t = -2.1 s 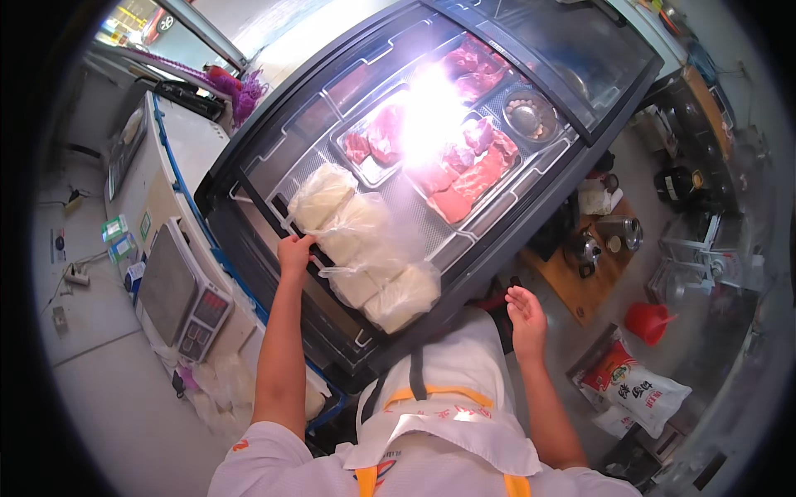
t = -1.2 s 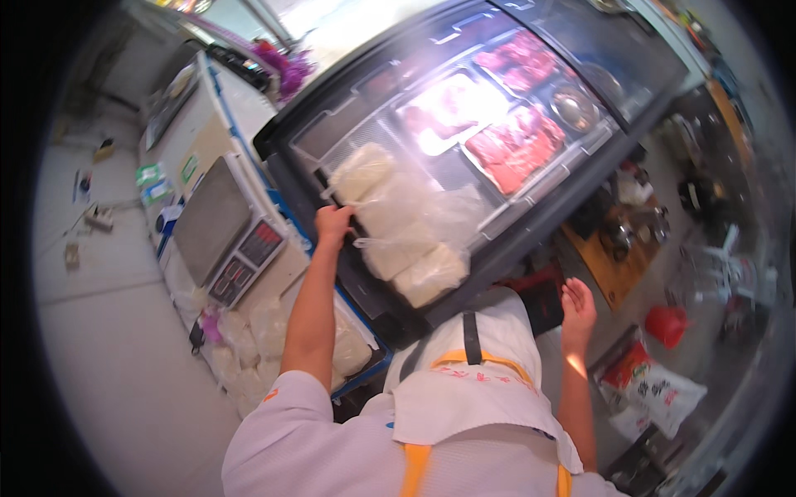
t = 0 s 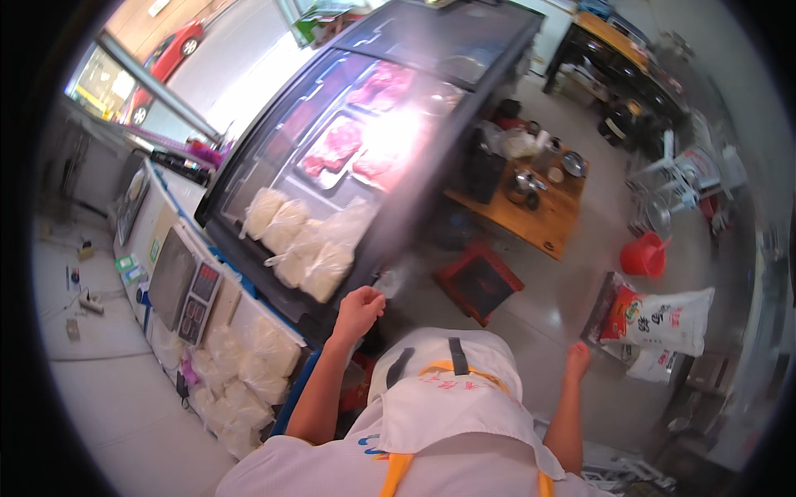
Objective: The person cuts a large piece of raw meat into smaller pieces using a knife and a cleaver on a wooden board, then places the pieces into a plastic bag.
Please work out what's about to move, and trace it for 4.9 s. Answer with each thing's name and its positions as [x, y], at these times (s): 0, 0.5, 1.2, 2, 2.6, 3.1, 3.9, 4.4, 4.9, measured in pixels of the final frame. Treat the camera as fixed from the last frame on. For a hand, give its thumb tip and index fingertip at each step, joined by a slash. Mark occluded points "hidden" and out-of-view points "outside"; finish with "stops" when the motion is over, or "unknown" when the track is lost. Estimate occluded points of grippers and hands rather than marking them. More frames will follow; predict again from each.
large pale fatty piece of meat: hidden hidden hidden [644, 48] [644, 48] [644, 49] [646, 46] [629, 41] [626, 43]
left hand: [382, 296]/[383, 299] [579, 313]/[579, 316] [682, 153]/[690, 167] [627, 101]/[626, 103] [613, 40]/[612, 41] [619, 37]/[617, 37] [646, 47]/[642, 48] [624, 40]/[619, 37] [623, 43]/[620, 42]
right hand: [571, 347]/[574, 343] [624, 374]/[624, 372] [688, 323]/[683, 324] [686, 146]/[685, 146] [661, 72]/[662, 70] [649, 55]/[653, 53] [646, 49]/[650, 49] [638, 42]/[639, 41] [633, 42]/[631, 40]

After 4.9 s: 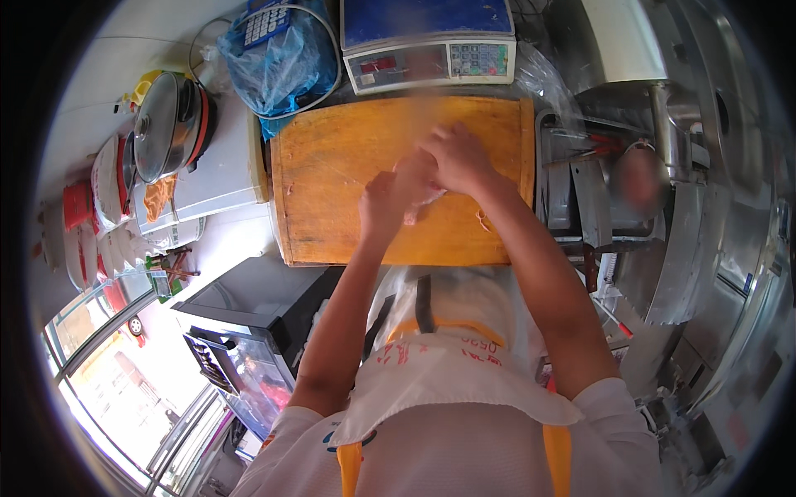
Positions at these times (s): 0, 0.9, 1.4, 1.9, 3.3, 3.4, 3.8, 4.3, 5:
wooden-handled knife: [503, 204] [503, 204] [503, 204] hidden [503, 205] [508, 205] [501, 228] [388, 238] [381, 227]
large pale fatty piece of meat: [417, 186] [394, 197] [388, 205] [386, 213] [384, 205] [386, 203] [376, 179] [390, 173] [383, 181]
left hand: [406, 191]/[397, 183] [363, 203]/[373, 193] [361, 202]/[373, 194] [365, 204]/[375, 193] [370, 198]/[376, 197] [368, 190]/[375, 187] [342, 205]/[346, 203] [356, 205]/[357, 209] [350, 210]/[351, 212]
right hand: [433, 161]/[426, 148] [417, 194]/[420, 178] [431, 181]/[420, 175] [437, 181]/[427, 172] [507, 236]/[524, 230] [508, 236]/[523, 230] [501, 253]/[504, 264] [394, 258]/[407, 256] [382, 242]/[398, 240]

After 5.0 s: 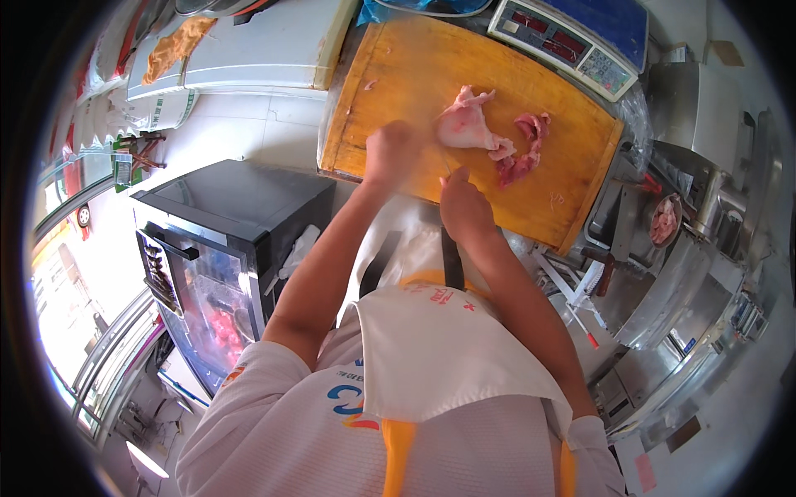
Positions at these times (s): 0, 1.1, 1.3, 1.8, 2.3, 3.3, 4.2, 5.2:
wooden-handled knife: [448, 168] [456, 189] [458, 193] [468, 208] [468, 223] [553, 198] [575, 198] [575, 198]
large pale fatty piece of meat: [465, 124] [463, 148] [462, 150] [462, 148] [447, 152] stops
left hand: [416, 138]/[413, 141] [402, 129]/[400, 136] [432, 180]/[433, 172] [441, 185]/[442, 182] [391, 182]/[385, 180] [397, 168]/[396, 167] [449, 258]/[454, 250] [384, 242]/[388, 229]
right hand: [445, 183]/[460, 188] [459, 212]/[476, 211] [461, 214]/[478, 215] [472, 225]/[488, 225] [474, 245]/[491, 240] [542, 216]/[552, 221] [548, 194]/[555, 185] [395, 121]/[395, 113]

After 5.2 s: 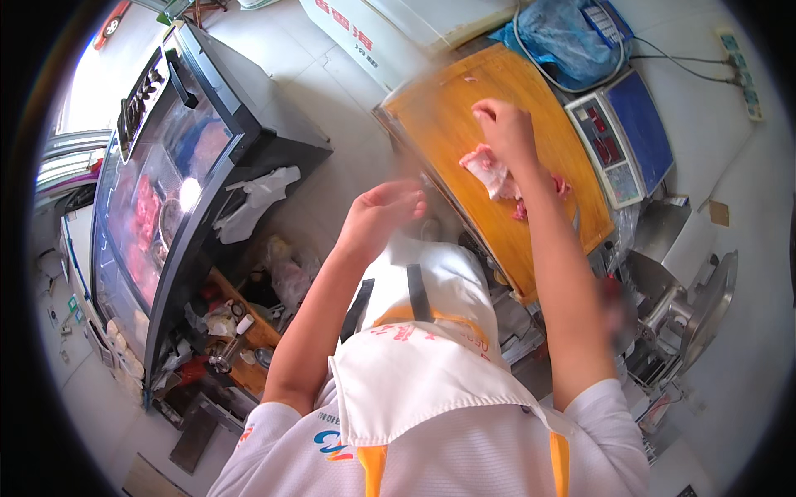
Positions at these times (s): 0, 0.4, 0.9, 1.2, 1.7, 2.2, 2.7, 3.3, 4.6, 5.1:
left hand: [411, 195]/[418, 188] [345, 200]/[354, 197] [325, 203]/[329, 201] [317, 212]/[321, 201] [283, 289]/[272, 279] [259, 377]/[255, 375] [261, 409]/[252, 410] [325, 437]/[322, 434] [343, 448]/[343, 443] [288, 420]/[289, 415]
right hand: [479, 115]/[480, 110] [481, 81]/[481, 73] [500, 70]/[505, 63] [439, 96]/[438, 86] [295, 269]/[284, 258] [267, 340]/[265, 347] [253, 403]/[255, 404] [289, 404]/[289, 407] [321, 403]/[307, 395] [433, 323]/[436, 317]

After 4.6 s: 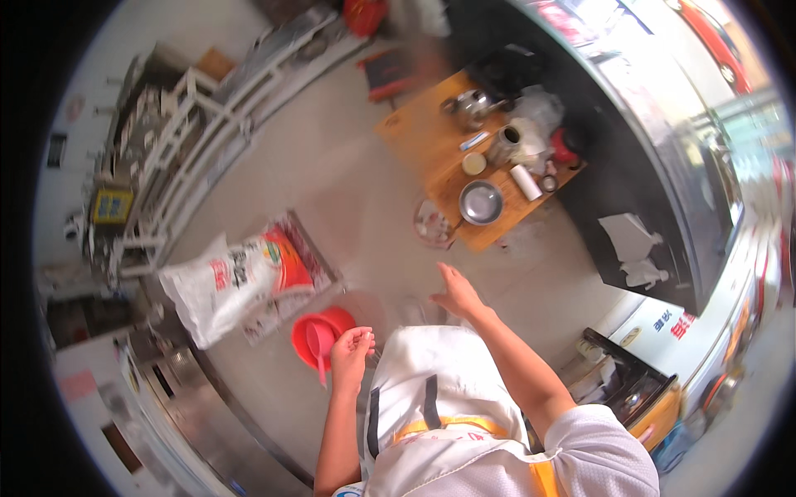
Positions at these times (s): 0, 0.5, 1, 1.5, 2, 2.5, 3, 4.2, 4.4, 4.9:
large pale fatty piece of meat: [646, 432] [646, 432] [646, 432] [646, 432] [640, 425] [632, 429] [660, 449] [655, 425] stops
lean red strip of meat: [622, 461] [622, 461] [622, 461] [622, 461] [622, 461] [615, 469] [618, 488] [622, 469] stops
left hand: [367, 333]/[371, 330] [464, 265]/[468, 265] [612, 377]/[610, 374] [631, 431]/[633, 429] [637, 425]/[649, 417] [637, 426]/[641, 422] [664, 449]/[665, 446] [629, 444]/[627, 446] [633, 446]/[630, 450] [632, 457]/[629, 457]
right hand: [438, 292]/[443, 267] [551, 421]/[551, 421] [552, 456]/[553, 457] [576, 478]/[577, 478] [616, 470]/[618, 473] [612, 472]/[615, 469] [616, 491]/[621, 486] [596, 476]/[591, 476] [596, 470]/[591, 469] [594, 476]/[591, 482]

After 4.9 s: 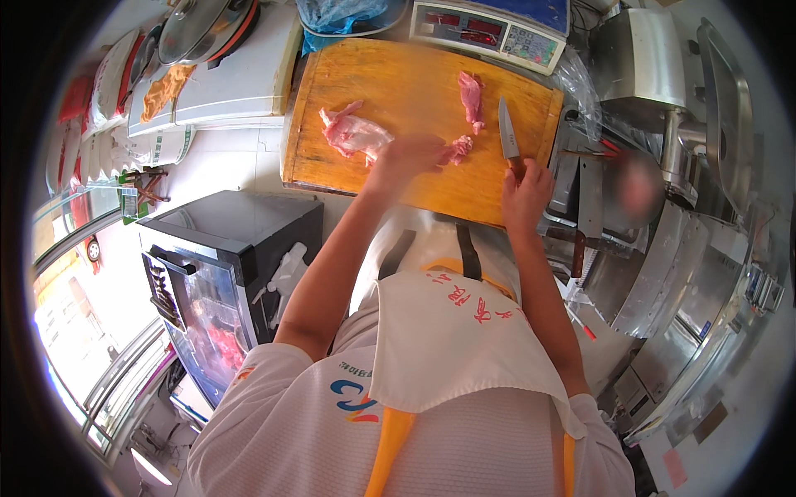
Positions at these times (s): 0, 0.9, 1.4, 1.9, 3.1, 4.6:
wooden-handled knife: [510, 147] [509, 134] [509, 134] [509, 134] [459, 214] [543, 190]
small red chunk of meat: [456, 150] [461, 150] [462, 150] [460, 149] [460, 149] [526, 124]
left hand: [436, 156]/[441, 144] [463, 168]/[462, 144] [460, 170]/[461, 162] [465, 176]/[461, 174] [442, 188]/[433, 186] [517, 123]/[507, 102]
right hand: [515, 168]/[528, 160] [468, 164]/[469, 152] [475, 173]/[476, 162] [479, 175]/[482, 168] [465, 233]/[471, 243] [539, 214]/[528, 221]

